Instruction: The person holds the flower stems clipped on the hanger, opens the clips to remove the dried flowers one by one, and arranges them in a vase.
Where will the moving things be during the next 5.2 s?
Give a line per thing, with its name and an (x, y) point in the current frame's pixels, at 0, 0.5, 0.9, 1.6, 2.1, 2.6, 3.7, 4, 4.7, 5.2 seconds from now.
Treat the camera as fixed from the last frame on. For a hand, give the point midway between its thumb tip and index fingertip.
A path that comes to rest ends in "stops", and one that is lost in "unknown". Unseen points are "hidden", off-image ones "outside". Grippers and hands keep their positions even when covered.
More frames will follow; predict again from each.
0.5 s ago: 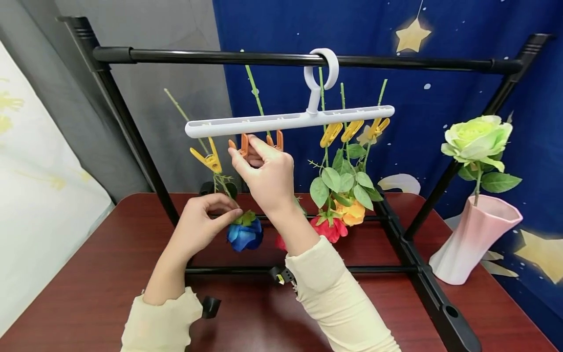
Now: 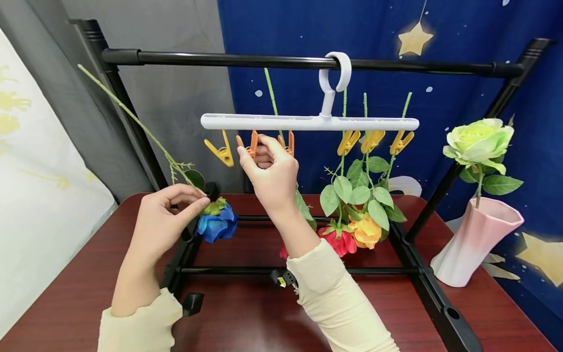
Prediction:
blue rose: (204, 198) (216, 201) (223, 204) (267, 232) (276, 239) (282, 237) (313, 231) (335, 223) (371, 200) (407, 184)
red rose: (301, 210) (301, 210) (301, 210) (301, 210) (301, 210) (301, 210) (301, 210) (301, 210) (278, 194) (279, 199)
orange clip: (248, 147) (251, 147) (260, 128) stops
left hand: (202, 201) (215, 205) (223, 212) (262, 240) (269, 249) (275, 252) (251, 173) (252, 156) (269, 153) (277, 159)
right hand: (240, 142) (247, 152) (254, 171) (279, 220) (273, 230) (280, 234) (320, 222) (344, 213) (390, 190) (426, 181)

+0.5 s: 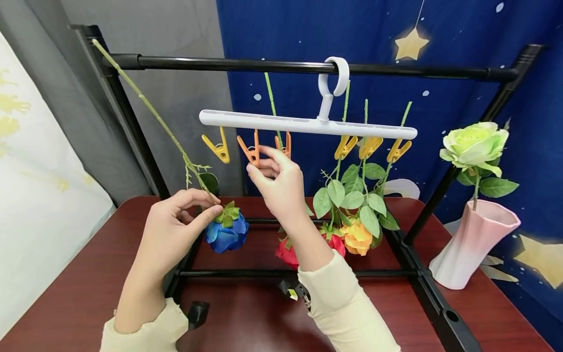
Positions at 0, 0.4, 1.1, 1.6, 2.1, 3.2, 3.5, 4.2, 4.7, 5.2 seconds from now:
blue rose: (216, 203) (223, 207) (266, 235) (275, 241) (282, 239) (312, 234) (333, 226) (369, 202) (405, 186) (429, 183)
red rose: (289, 233) (289, 233) (289, 233) (289, 233) (289, 233) (289, 233) (289, 233) (277, 197) (278, 201) (288, 205)
orange clip: (251, 151) (259, 132) stops
left hand: (214, 207) (222, 215) (261, 243) (269, 251) (274, 255) (250, 176) (251, 159) (268, 156) (276, 162) (281, 169)
right hand: (246, 155) (253, 173) (278, 223) (273, 233) (280, 236) (318, 224) (343, 215) (388, 192) (423, 184) (437, 181)

